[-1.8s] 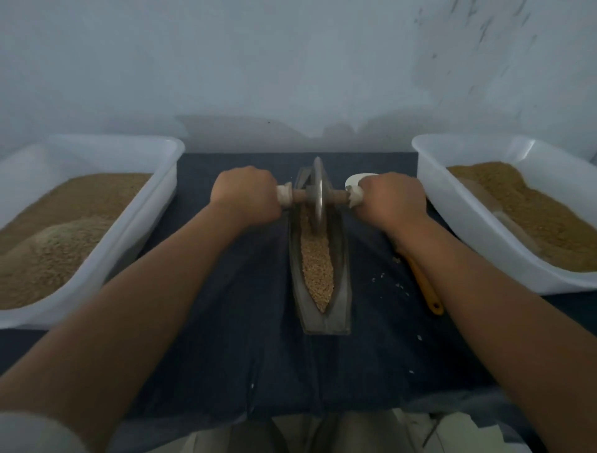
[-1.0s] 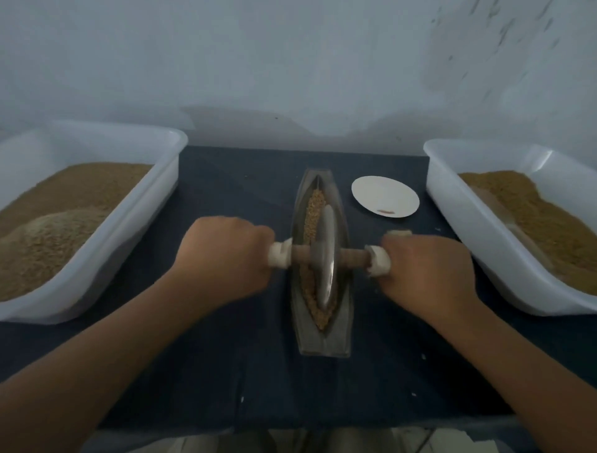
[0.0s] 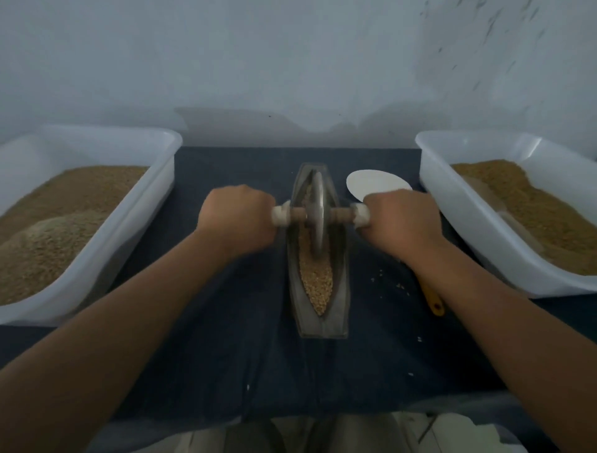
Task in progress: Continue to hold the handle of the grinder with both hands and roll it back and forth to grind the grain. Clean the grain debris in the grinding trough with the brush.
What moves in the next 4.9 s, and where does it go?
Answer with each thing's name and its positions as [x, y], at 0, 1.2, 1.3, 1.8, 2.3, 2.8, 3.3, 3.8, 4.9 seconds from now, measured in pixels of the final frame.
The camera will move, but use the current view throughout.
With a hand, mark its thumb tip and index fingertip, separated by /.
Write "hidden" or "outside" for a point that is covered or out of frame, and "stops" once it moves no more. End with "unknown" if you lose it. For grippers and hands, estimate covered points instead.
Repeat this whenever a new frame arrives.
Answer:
metal grinding wheel with wrapped wooden handles: [318, 214] [320, 233] [324, 239] [318, 239] [319, 223] [317, 200] [311, 237] [311, 237] [304, 230]
orange-handled brush: [424, 283] [424, 283] [424, 283] [424, 283] [424, 283] [424, 283] [424, 283] [417, 259] [330, 179]
left hand: [272, 218]/[254, 222] [264, 240]/[249, 239] [262, 244]/[249, 239] [265, 249]/[247, 250] [267, 234]/[255, 233] [275, 210]/[261, 209] [268, 238]/[250, 249] [269, 241]/[247, 253] [269, 243]/[255, 253]
right hand: [364, 215]/[380, 223] [369, 242]/[385, 244] [370, 251]/[388, 255] [368, 244]/[382, 248] [363, 230]/[376, 231] [357, 201]/[369, 207] [429, 145]/[406, 163] [411, 268]/[401, 264] [361, 171]/[364, 177]

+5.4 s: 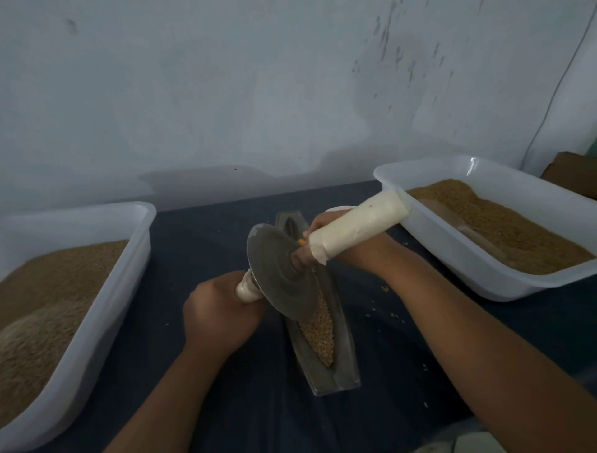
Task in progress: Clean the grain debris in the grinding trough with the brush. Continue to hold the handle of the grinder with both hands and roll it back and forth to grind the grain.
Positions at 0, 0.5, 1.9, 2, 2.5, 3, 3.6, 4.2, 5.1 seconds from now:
metal grinding wheel with wrapped wooden handles: [284, 271] [276, 261] [273, 251] [272, 251] [276, 251] [278, 256] [285, 263] [306, 277] [312, 287]
orange-handled brush: [314, 238] [322, 254] [326, 288] [330, 285] [337, 307] [385, 295] [401, 292] [426, 319] [426, 319]
left hand: [256, 296]/[253, 289] [258, 288]/[253, 291] [254, 278]/[248, 285] [252, 278]/[248, 284] [253, 279]/[250, 286] [253, 288]/[251, 293] [255, 283]/[246, 303] [263, 293]/[247, 298] [257, 307]/[250, 305]

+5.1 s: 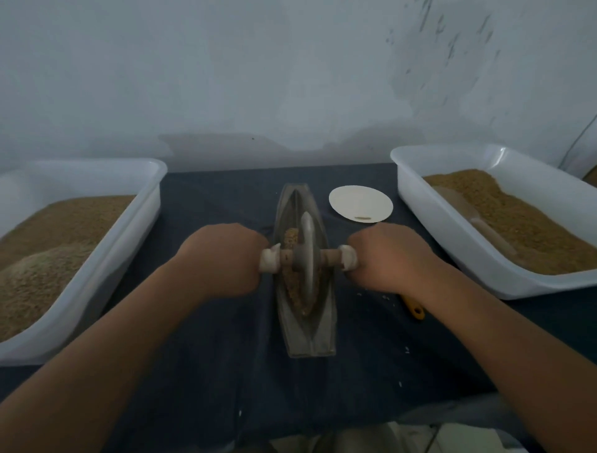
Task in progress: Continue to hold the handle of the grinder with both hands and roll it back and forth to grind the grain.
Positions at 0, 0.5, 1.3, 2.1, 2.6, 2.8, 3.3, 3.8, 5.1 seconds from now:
metal grinding wheel with wrapped wooden handles: [307, 259] [307, 253] [306, 245] [301, 224] [299, 215] [306, 249] [302, 243] [302, 223] [308, 260]
left hand: [251, 271]/[244, 268] [251, 268]/[246, 267] [258, 257]/[245, 257] [260, 231]/[249, 236] [264, 225]/[250, 224] [256, 257]/[242, 260] [256, 255]/[242, 256] [262, 234]/[249, 232] [251, 274]/[238, 272]
right hand: [352, 264]/[367, 266] [345, 254]/[362, 260] [345, 247]/[358, 251] [340, 219]/[350, 224] [335, 213]/[346, 218] [347, 251]/[362, 255] [345, 244]/[358, 248] [338, 221]/[346, 225] [347, 264]/[364, 268]

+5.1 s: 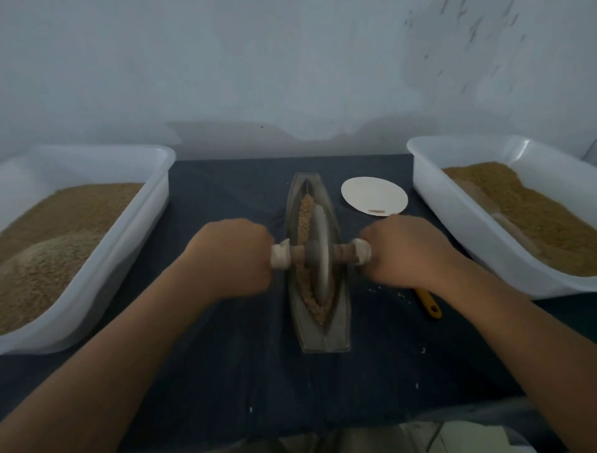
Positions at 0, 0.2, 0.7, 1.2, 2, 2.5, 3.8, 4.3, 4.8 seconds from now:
metal grinding wheel with wrapped wooden handles: [321, 254] [316, 225] [316, 247] [314, 254] [313, 231] [317, 252] [315, 211] [317, 230] [314, 249]
left hand: [262, 267]/[249, 265] [270, 232]/[257, 229] [261, 262]/[248, 260] [257, 272]/[244, 270] [265, 245]/[249, 244] [255, 271]/[242, 268] [269, 217]/[257, 217] [265, 242]/[251, 240] [258, 267]/[242, 266]
right hand: [362, 259]/[380, 263] [353, 229]/[364, 234] [359, 251]/[377, 256] [368, 260]/[382, 263] [353, 234]/[366, 239] [362, 257]/[380, 261] [351, 213]/[360, 220] [350, 232]/[365, 238] [357, 249]/[374, 252]

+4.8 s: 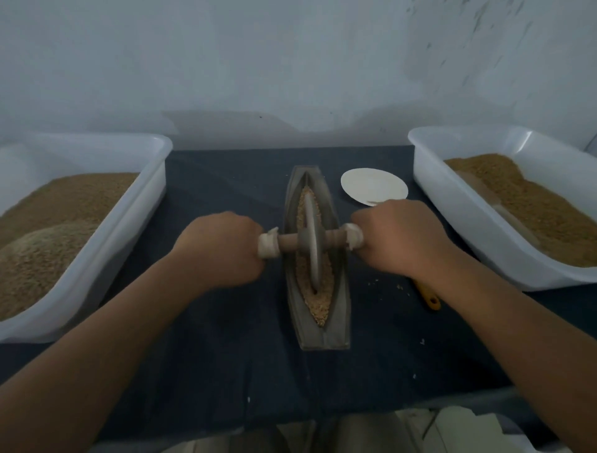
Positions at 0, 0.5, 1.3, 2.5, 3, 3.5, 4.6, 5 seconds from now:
metal grinding wheel with wrapped wooden handles: [312, 240] [313, 246] [306, 192] [313, 196] [314, 205] [308, 213] [317, 220] [319, 250]
left hand: [256, 258]/[240, 258] [253, 259]/[237, 259] [267, 205]/[251, 207] [266, 207]/[253, 207] [265, 214]/[250, 214] [259, 231]/[245, 233] [262, 228]/[248, 227] [246, 266]/[238, 262]
right hand: [356, 241]/[374, 244] [362, 252]/[377, 249] [348, 194]/[358, 198] [353, 202]/[363, 205] [355, 209]/[366, 213] [352, 211]/[366, 214] [357, 225]/[373, 232] [370, 257]/[389, 259]

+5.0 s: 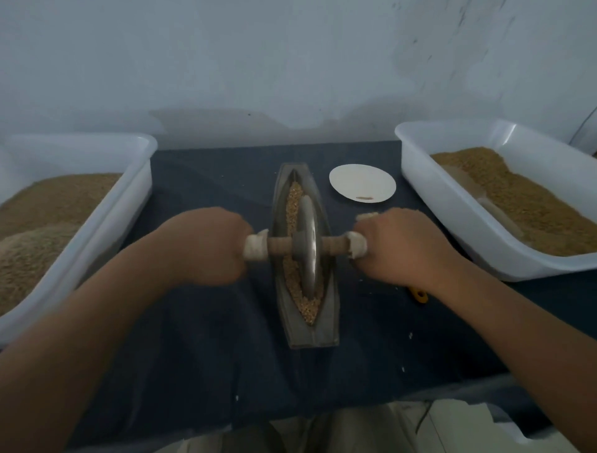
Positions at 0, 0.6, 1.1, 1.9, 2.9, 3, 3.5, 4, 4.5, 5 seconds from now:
metal grinding wheel with wrapped wooden handles: [307, 246] [304, 244] [308, 240] [303, 230] [309, 237] [310, 249] [305, 237] [306, 217] [297, 198] [297, 202]
left hand: [234, 264]/[226, 260] [239, 261]/[224, 258] [241, 255]/[229, 252] [244, 248]/[230, 249] [244, 252]/[230, 251] [241, 261]/[225, 259] [245, 245]/[227, 248] [248, 223]/[234, 228] [254, 200]/[238, 208] [252, 208]/[235, 212]
right hand: [357, 252]/[376, 254] [357, 247]/[376, 248] [357, 244]/[375, 247] [348, 231]/[366, 234] [359, 241]/[373, 244] [365, 253]/[380, 253] [356, 234]/[372, 241] [348, 211]/[366, 219] [347, 189]/[361, 200] [344, 194]/[360, 205]

